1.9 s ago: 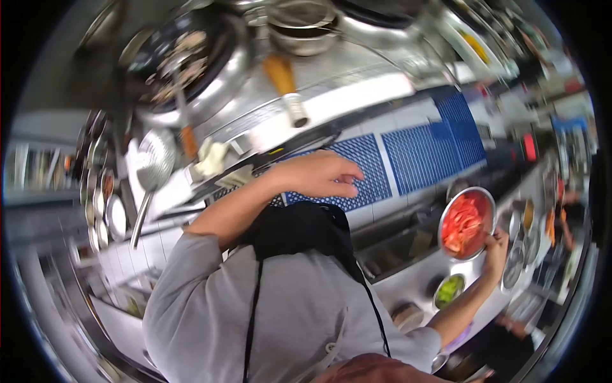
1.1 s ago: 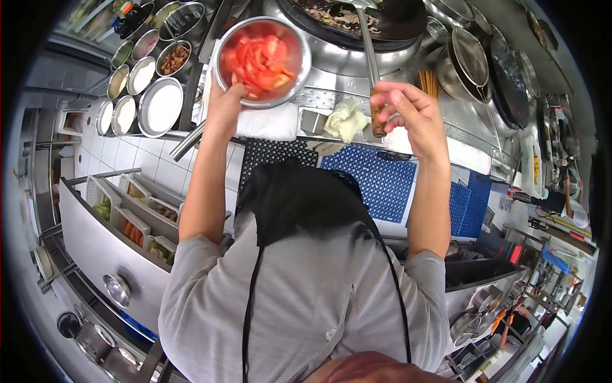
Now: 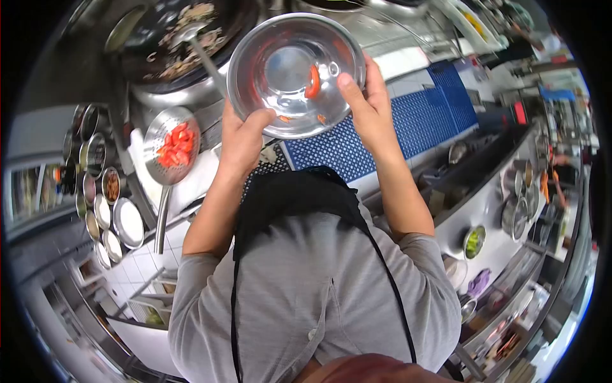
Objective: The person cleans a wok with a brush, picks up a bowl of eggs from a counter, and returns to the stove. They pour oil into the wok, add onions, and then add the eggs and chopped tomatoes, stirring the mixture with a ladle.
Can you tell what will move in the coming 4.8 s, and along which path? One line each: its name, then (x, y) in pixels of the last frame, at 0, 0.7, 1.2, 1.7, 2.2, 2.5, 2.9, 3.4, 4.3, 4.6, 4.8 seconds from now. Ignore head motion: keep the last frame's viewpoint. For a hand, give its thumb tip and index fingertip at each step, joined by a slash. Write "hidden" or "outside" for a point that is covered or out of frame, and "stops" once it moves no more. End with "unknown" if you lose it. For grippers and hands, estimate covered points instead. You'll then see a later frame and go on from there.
small steel bowl: (296, 75) (131, 132) (117, 126) (383, 100) (463, 176) (493, 198) hidden hidden hidden hidden hidden
steel ladle with wooden handle: (210, 69) (210, 69) (210, 69) (210, 69) (210, 69) (210, 69) (210, 69) (210, 69) (207, 21) (195, 55) (208, 27)
left hand: (270, 110)/(257, 75) (149, 157)/(124, 146) (134, 149)/(112, 149) (361, 106)/(354, 86) (449, 167)/(444, 157) (430, 153)/(425, 151) (399, 143)/(403, 137) (214, 149)/(215, 120) (180, 231)/(170, 216) (185, 226)/(178, 211) (196, 221)/(183, 203)
right hand: (342, 77)/(350, 49) (343, 102)/(337, 97) (301, 89)/(295, 80) (399, 120)/(403, 105) (452, 189)/(451, 182) (487, 198)/(484, 199) (415, 141)/(408, 142) (273, 80)/(272, 67) (208, 46)/(213, 29) (211, 63)/(210, 58) (214, 48)/(213, 34)

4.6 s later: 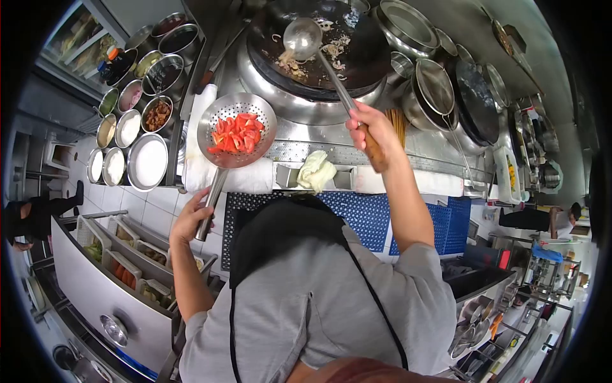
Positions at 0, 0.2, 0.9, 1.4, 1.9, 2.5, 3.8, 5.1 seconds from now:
perforated steel skimmer: (237, 130) (238, 130) (272, 21) (260, 10) (223, 75) (232, 120) stops
steel ladle with wooden handle: (337, 84) (353, 66) (354, 105) (355, 108) (369, 99) (333, 81) (364, 107) (401, 116)
black wok: (318, 50) (318, 50) (318, 50) (318, 50) (318, 50) (318, 50) (318, 50) (334, 52)
chopped tomatoes: (236, 134) (240, 134) (280, 23) (333, 60) (328, 58) (317, 57) (351, 46) (372, 77)
left hand: (212, 210)/(209, 190) (231, 216)/(222, 188) (274, 111)/(251, 77) (261, 100)/(240, 66) (226, 181)/(210, 149) (191, 188)/(209, 186) (310, 217)/(308, 213) (358, 93)/(341, 89)
right hand: (352, 108)/(347, 99) (350, 90)/(354, 76) (356, 152)/(360, 133) (357, 158)/(356, 143) (385, 136)/(380, 122) (363, 118)/(358, 96) (374, 153)/(376, 134) (424, 154)/(412, 132)

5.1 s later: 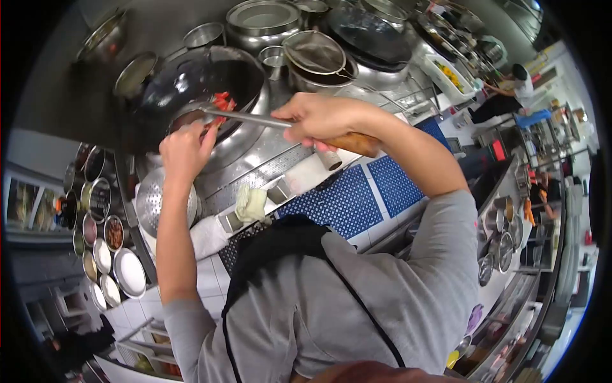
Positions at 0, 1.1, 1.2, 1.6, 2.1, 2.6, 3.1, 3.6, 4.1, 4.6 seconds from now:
steel ladle with wooden handle: (256, 119) (264, 109) (267, 101) (257, 130) (240, 96) (227, 95) (242, 97) (245, 112) (230, 128) (253, 158)
black wok: (199, 98) (194, 99) (192, 98) (193, 98) (197, 112) (194, 97) (192, 96) (197, 98) (197, 98) hidden
chopped tomatoes: (222, 103) (192, 96) (192, 97) (194, 94) (188, 70) (191, 98) (197, 104) (198, 104) (198, 104) hidden
left hand: (214, 129)/(201, 135) (218, 135)/(210, 140) (219, 135)/(211, 139) (220, 134)/(210, 139) (238, 175)/(227, 183) (219, 134)/(210, 139) (219, 135)/(209, 141) (230, 178)/(224, 168) (312, 209)/(306, 201) (314, 210)/(305, 189)
right hand: (290, 138)/(275, 124) (271, 148)/(273, 125) (275, 141)/(276, 120) (281, 164)/(271, 144) (257, 129)/(248, 105) (234, 127)/(233, 108) (252, 125)/(248, 105) (272, 129)/(265, 115) (271, 129)/(263, 125) (365, 235)/(365, 231)

